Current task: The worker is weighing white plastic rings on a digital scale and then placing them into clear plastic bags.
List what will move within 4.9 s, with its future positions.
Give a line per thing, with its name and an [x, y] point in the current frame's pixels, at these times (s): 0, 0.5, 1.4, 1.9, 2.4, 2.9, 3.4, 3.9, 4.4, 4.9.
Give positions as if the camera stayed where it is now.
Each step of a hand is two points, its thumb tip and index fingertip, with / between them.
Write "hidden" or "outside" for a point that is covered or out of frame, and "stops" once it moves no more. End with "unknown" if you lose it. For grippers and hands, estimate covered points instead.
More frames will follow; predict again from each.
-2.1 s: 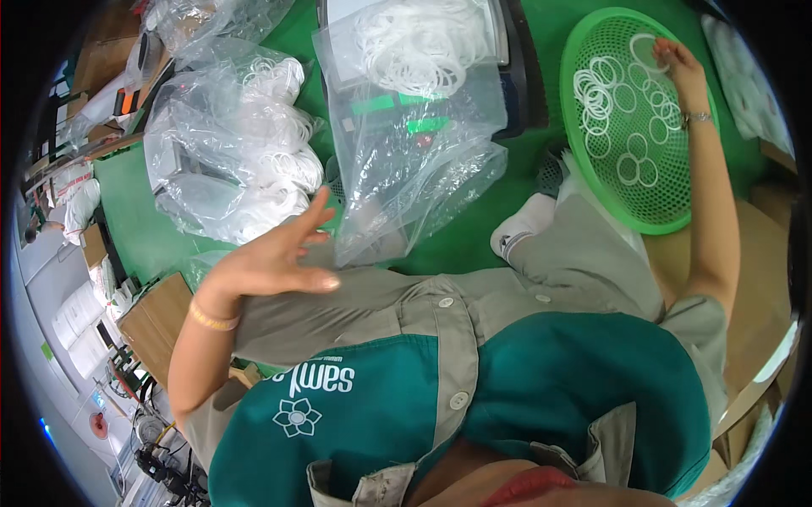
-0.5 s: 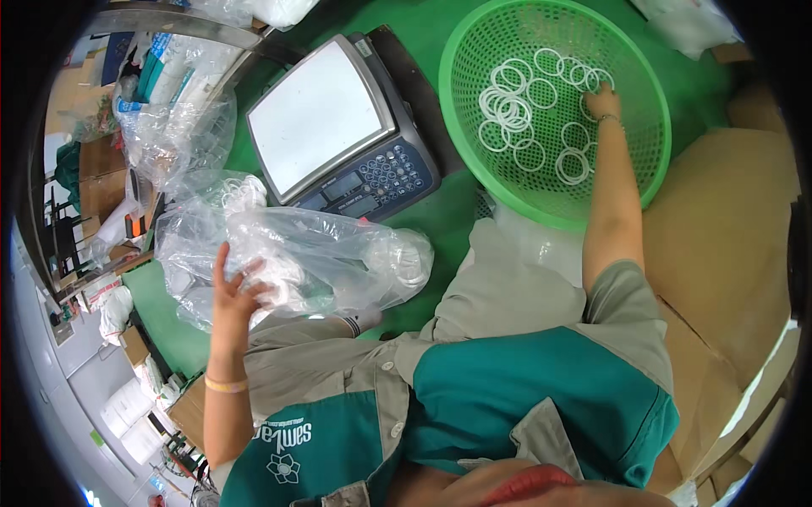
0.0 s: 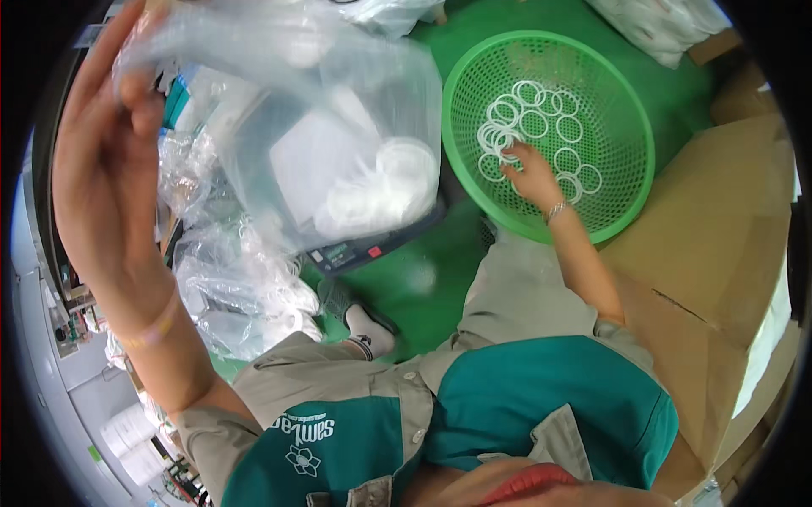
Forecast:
clear plastic bag of white rings: [336, 146] [471, 10] [457, 44] stops
large bundle of white rings: hidden hidden [774, 244] [759, 223] [655, 131] [567, 125] [544, 154] [544, 151] [553, 156] [555, 150]
red string: hidden hidden [766, 249] [741, 209] [687, 150] [574, 77] [559, 170] [560, 135] stops
left hand: [115, 82]/[148, 26] outside [342, 133]/[350, 117] [380, 133]/[396, 110] unknown
right hand: [507, 167]/[508, 152] [521, 217]/[521, 201] unknown

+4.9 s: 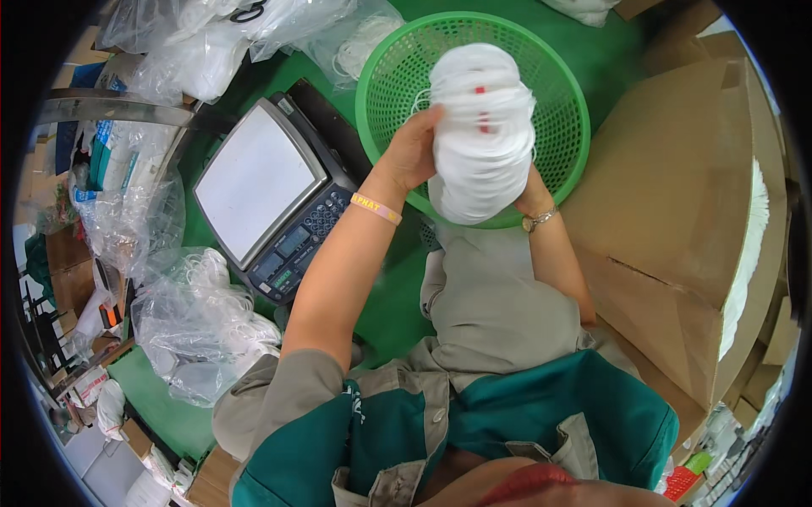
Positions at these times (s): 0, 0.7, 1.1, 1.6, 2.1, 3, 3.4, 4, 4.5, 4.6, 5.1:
large bundle of white rings: [481, 133] [494, 157] [492, 143] [497, 148] [490, 147] [489, 151] [493, 151] [476, 150] [483, 138] [490, 141] [477, 128]
red string: [482, 114] [527, 118] [521, 120] [513, 124] [491, 136] [497, 133] [503, 120] [488, 116] [523, 132] [532, 121] [591, 121]
left hand: [445, 106]/[478, 109] [482, 127]/[491, 135] [464, 116]/[468, 89] [492, 141]/[479, 98] [467, 118]/[464, 98] [485, 132]/[468, 115] [488, 141]/[497, 109] [476, 114]/[477, 112] [504, 150]/[508, 146] [501, 142]/[507, 138] [413, 115]/[410, 95]
right hand: [523, 132]/[490, 124] [547, 116]/[509, 108] [512, 143]/[487, 138] [530, 119]/[506, 127] [489, 160]/[495, 127] [494, 149]/[504, 124] [489, 151]/[509, 112] [509, 127]/[512, 112] [581, 104]/[582, 131] [594, 104]/[579, 121] [563, 105]/[556, 105]

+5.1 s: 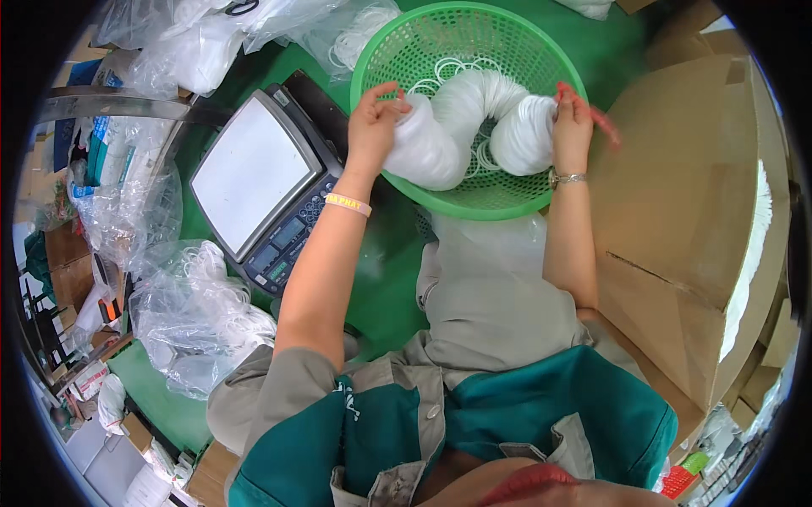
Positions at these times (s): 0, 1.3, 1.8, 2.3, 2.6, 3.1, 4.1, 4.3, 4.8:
large bundle of white rings: [472, 120] [452, 125] [453, 126] [461, 130] stops
red string: [586, 112] [455, 73] [437, 35] [331, 206] [350, 207] [366, 198] [382, 260] stops
clear plastic bag: hidden hidden hidden hidden hidden hidden hidden [499, 235] [558, 289]
left hand: [405, 107]/[401, 87] [493, 5]/[497, 12] unknown

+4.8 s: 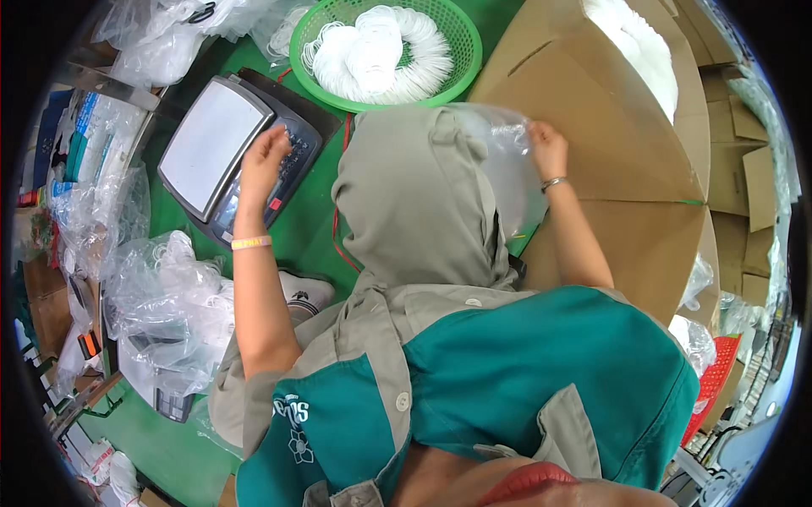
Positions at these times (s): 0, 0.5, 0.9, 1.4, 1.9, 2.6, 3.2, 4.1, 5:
clear plastic bag: [501, 165] outside [279, 77] [229, 200] [298, 178] [293, 139] [296, 139] [317, 130] [311, 131]
handful of white rings: hidden hidden hidden hidden hidden [371, 55] [401, 34] [330, 150] [305, 134]
left hand: [283, 140]/[284, 130] [284, 109]/[275, 72] [232, 141]/[222, 167] [230, 149]/[191, 172] [238, 195]/[234, 169] [239, 178]/[245, 148] [260, 139]/[258, 97] [298, 166]/[291, 104] [267, 199]/[269, 134]
right hand: [532, 124]/[532, 125] outside outside [315, 132]/[289, 125] [365, 102]/[348, 102] [362, 88]/[355, 61] [401, 34]/[404, 25] [358, 141]/[342, 140] [376, 85]/[377, 72]

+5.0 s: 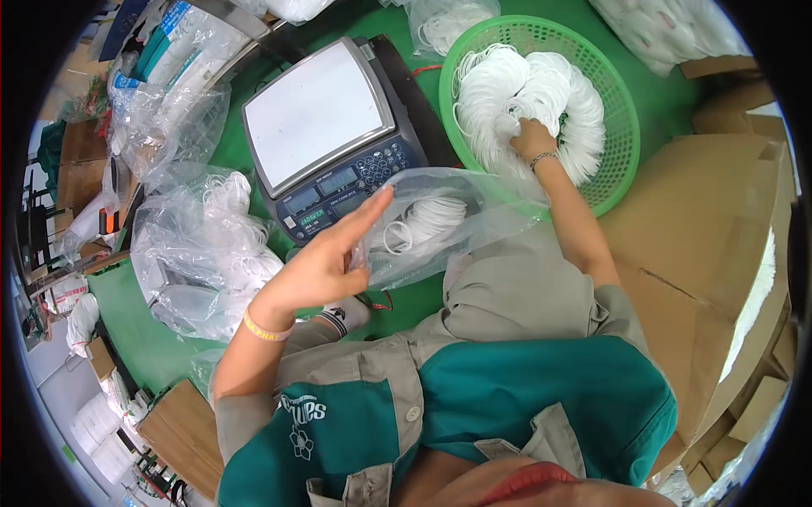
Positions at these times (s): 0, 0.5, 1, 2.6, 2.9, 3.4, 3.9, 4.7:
clear plastic bag: [438, 222] [401, 230] [167, 324] [226, 155] [255, 138] [219, 148] [159, 284] [179, 323]
handful of white rings: [429, 221] [378, 251] hidden hidden hidden hidden hidden hidden
handful of white rings: [527, 112] [466, 142] hidden hidden hidden hidden hidden hidden
small bunch of white rings: hidden hidden hidden hidden hidden [249, 62] [159, 139] [174, 296]
left hand: [356, 272]/[389, 195] [391, 207]/[392, 117] unknown
right hand: [518, 139]/[526, 124] [490, 154]/[476, 122] [191, 50]/outside [219, 69]/[230, 68] [288, 96]/[291, 86] [240, 50]/[253, 39] [83, 141]/[73, 108] [140, 319]/[145, 292]

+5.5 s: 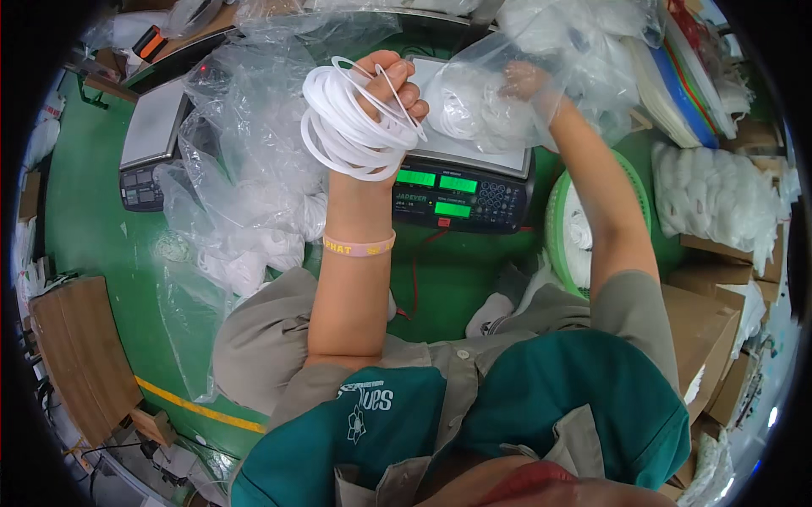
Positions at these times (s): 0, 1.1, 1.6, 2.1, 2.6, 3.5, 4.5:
clear plastic bag: [501, 95] [502, 144] [476, 115] [476, 115] [476, 115] [542, 96] [546, 154]
small bunch of white rings: [355, 120] [367, 140] [269, 164] [279, 149] [271, 157] [330, 121] [485, 173]
single white ring: hidden [420, 280] [391, 235] [397, 248] [465, 192] hidden hidden
left hand: [397, 70]/[391, 55] [378, 55]/[395, 52] [248, 88]/[269, 35] [268, 75]/[284, 36] [261, 91]/[267, 61] [318, 61]/[324, 41] [531, 126]/[531, 79]
right hand: [503, 88]/[506, 80] [597, 156]/[590, 152] [391, 253]/[391, 249] [400, 265]/[399, 261] [486, 189]/[478, 175] [538, 77]/[535, 72] [577, 127]/[562, 101]

